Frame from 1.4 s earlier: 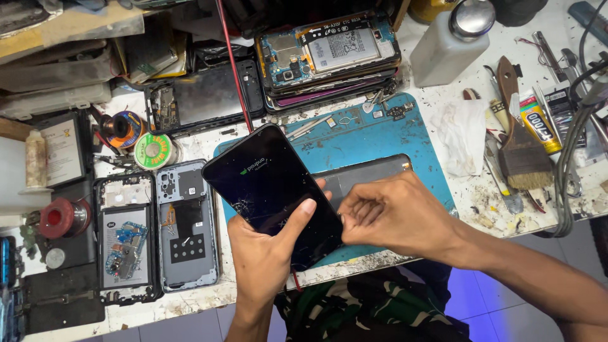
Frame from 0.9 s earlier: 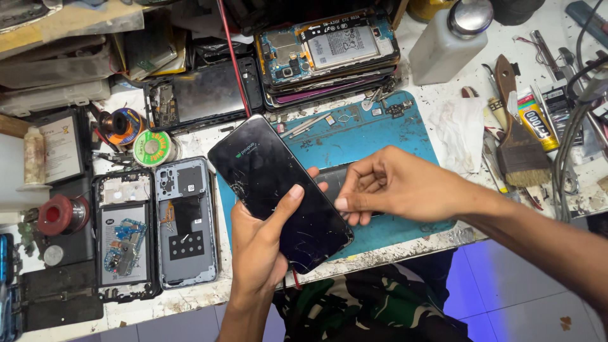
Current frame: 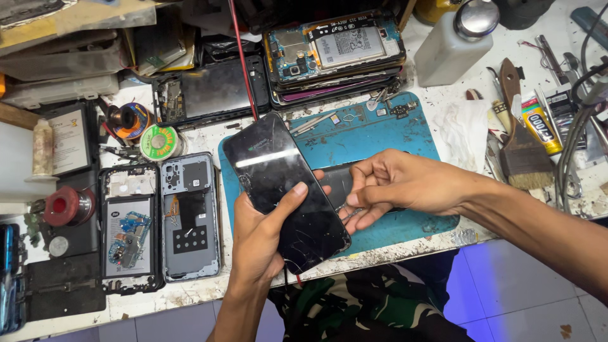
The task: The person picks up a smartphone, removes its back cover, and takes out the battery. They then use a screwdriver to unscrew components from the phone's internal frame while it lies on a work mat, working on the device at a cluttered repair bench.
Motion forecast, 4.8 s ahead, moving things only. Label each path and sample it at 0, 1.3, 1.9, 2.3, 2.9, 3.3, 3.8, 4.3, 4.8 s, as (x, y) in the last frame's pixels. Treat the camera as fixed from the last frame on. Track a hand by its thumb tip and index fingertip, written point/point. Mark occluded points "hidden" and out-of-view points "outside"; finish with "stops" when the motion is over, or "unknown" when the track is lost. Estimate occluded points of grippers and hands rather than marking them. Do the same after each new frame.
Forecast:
black Infinix smartphone: (287, 193) (124, 299) (138, 294) (149, 301) (195, 276) (257, 240) (298, 209) (348, 221) (358, 216)
black phone back cover: (337, 182) (365, 187) (409, 168) (353, 123) (340, 42) (326, 49) stops
left hand: (304, 188)/(304, 167) (125, 304)/(115, 275) (143, 299)/(137, 275) (154, 309)/(147, 276) (197, 281)/(192, 249) (261, 235)/(259, 216) (216, 241)/(298, 160) (319, 278)/(340, 222) (337, 271)/(341, 232)
right hand: (353, 196)/(362, 204) (393, 219)/(378, 150) (453, 200)/(416, 117) (408, 155)/(372, 79) (381, 80)/(372, 16) (370, 117)/(363, 56) (342, 229)/(346, 206) (380, 203)/(402, 176) (389, 215)/(433, 133)

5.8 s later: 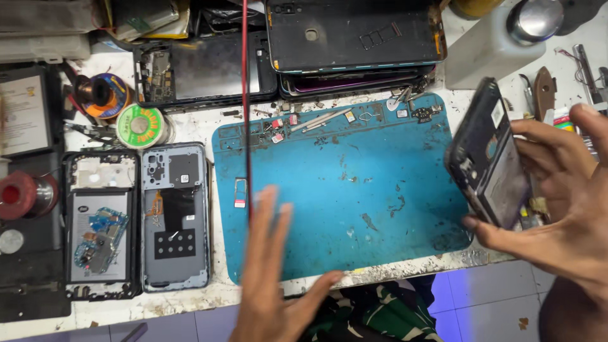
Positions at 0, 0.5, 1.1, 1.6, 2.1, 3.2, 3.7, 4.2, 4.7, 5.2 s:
black Infinix smartphone: (489, 161) (390, 205) (381, 213) (331, 220) (330, 219) (353, 218) stops
cream-handled screwdriver: (531, 131) (531, 131) (531, 131) (531, 131) (531, 131) (545, 165) outside (485, 185) (420, 171) (419, 183)
wooden-handled paintbrush: (544, 93) (544, 93) (544, 93) (544, 93) (576, 157) (471, 165) stops
red and black power leads: (247, 143) (242, 106) (225, 132) (236, 119) stops
left hand: (340, 274)/(285, 204) (330, 288)/(276, 194) (296, 271)/(263, 203) (282, 254)/(250, 196) (282, 250)/(253, 193) (294, 258)/(265, 196) (327, 260)/(303, 192) (320, 272)/(297, 201) (320, 285)/(293, 218) (311, 303)/(280, 244)
right hand: (466, 224)/(558, 119) (414, 255)/(398, 176) (362, 267)/(333, 197) (482, 199)/(486, 174) (508, 190)/(555, 159) (551, 204)/(561, 180) outside (462, 210)/(462, 190) (438, 188)/(418, 162) (438, 197)/(418, 172)

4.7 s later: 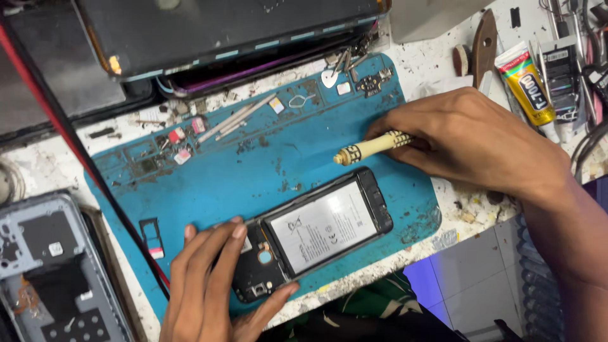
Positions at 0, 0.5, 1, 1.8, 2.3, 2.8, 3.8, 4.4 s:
cream-handled screwdriver: (376, 146) (376, 161) (357, 192) (367, 91) (457, 47) (429, 93) (339, 239) (350, 263)
left hand: (288, 292)/(239, 232) (284, 303)/(236, 254) (290, 304)/(238, 256) (300, 285)/(251, 224) (304, 288)/(252, 226) (299, 276)/(245, 211) (301, 279)/(243, 214) (299, 276)/(230, 219)
right hand: (398, 159)/(373, 133) (399, 169)/(374, 145) (396, 180)/(370, 159) (369, 88)/(362, 61) (429, 76)/(419, 67) (464, 112)/(460, 108) (329, 238)/(382, 208) (370, 269)/(361, 229)

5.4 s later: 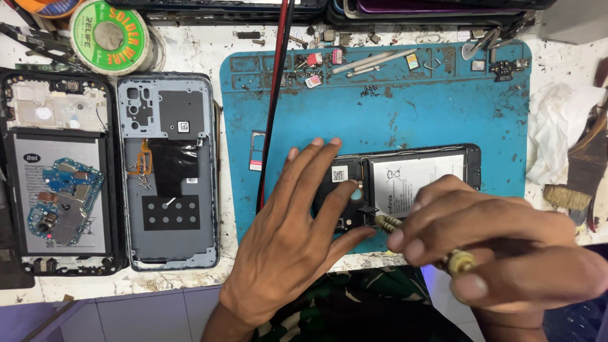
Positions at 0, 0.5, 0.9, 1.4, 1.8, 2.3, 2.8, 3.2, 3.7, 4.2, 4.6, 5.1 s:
cream-handled screwdriver: (423, 243) (413, 251) (415, 250) (418, 247) (429, 238) (428, 224) (457, 207) (429, 199) (415, 256) (423, 262) (429, 256) (425, 231)
left hand: (370, 238)/(349, 184) (375, 233)/(349, 177) (375, 227)/(349, 181) (370, 232)/(351, 184) (373, 240)/(349, 183) (372, 241)/(351, 191) (367, 233)/(352, 203) stops
right hand: (431, 292)/(456, 262) (470, 308)/(455, 283) (447, 301)/(460, 281) (408, 279)/(430, 273) (457, 272)/(458, 255) (422, 245)/(453, 220) (432, 212)/(477, 177) (421, 207)/(473, 161) (415, 267)/(442, 240) (492, 327)/(489, 299) (435, 302)/(461, 290) (439, 257)/(454, 242)

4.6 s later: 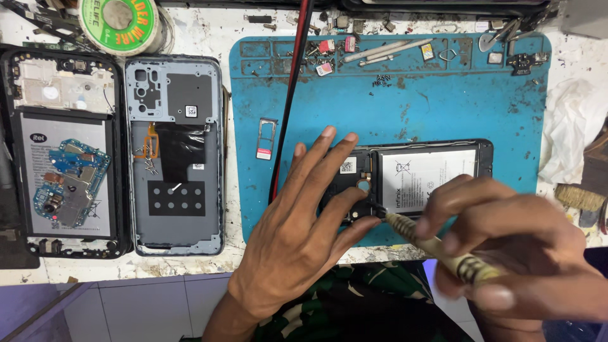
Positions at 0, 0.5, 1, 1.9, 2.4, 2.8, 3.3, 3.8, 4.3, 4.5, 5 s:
cream-handled screwdriver: (437, 249) (432, 225) (445, 244) (553, 179) (572, 166) (573, 163) (537, 158) (457, 100) (446, 114) (435, 130) (435, 137)
red and black power leads: (289, 95) (289, 95) (289, 95) (289, 95) (260, 34) (238, 36) (281, 93) stops
left hand: (374, 230)/(358, 196) (373, 231)/(358, 194) (372, 231)/(356, 197) (361, 208)/(348, 196) (304, 121)/(302, 102) (278, 111)/(285, 71) (376, 240)/(364, 187) (369, 244)/(336, 181) (369, 245)/(334, 183) (367, 242)/(332, 183) (366, 234)/(332, 180)
right hand: (441, 297)/(471, 284) (446, 252)/(462, 238) (456, 274)/(477, 258) (546, 186)/(552, 173) (558, 182)/(565, 166) (544, 170)/(560, 157) (477, 174)/(500, 143) (401, 146)/(421, 87) (392, 157)/(399, 115) (394, 159)/(395, 130) (370, 163)/(367, 140)

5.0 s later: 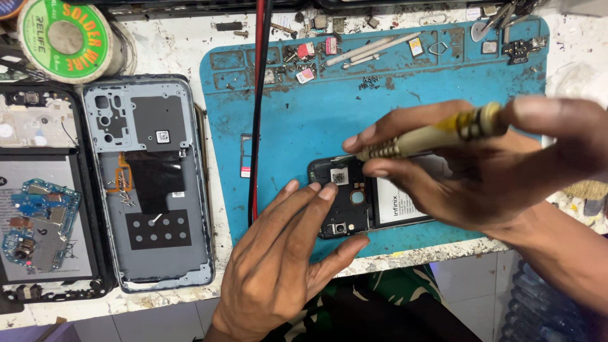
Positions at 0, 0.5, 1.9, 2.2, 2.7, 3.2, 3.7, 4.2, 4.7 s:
cream-handled screwdriver: (427, 138) (400, 166) (402, 158) (402, 158) (389, 168) (392, 160) (419, 125) (501, 89) (414, 115)
red and black power leads: (257, 109) (257, 109) (257, 109) (257, 109) (257, 109) (257, 109) (257, 109) (230, 92) (227, 64)
left hand: (363, 241)/(322, 190) (363, 239)/(320, 190) (366, 233)/(317, 185) (362, 234)/(306, 184) (354, 228)/(307, 186) (346, 211)/(286, 152) (330, 185)/(286, 122) (290, 138)/(265, 85) (279, 125)/(253, 80)
right hand: (361, 169)/(356, 146) (353, 185)/(391, 105) (442, 173)/(453, 180) (432, 165)/(445, 163) (418, 202)/(428, 183) (436, 158)/(438, 152) (408, 140)/(461, 60) (466, 103)/(491, 39) (388, 141)/(464, 81)

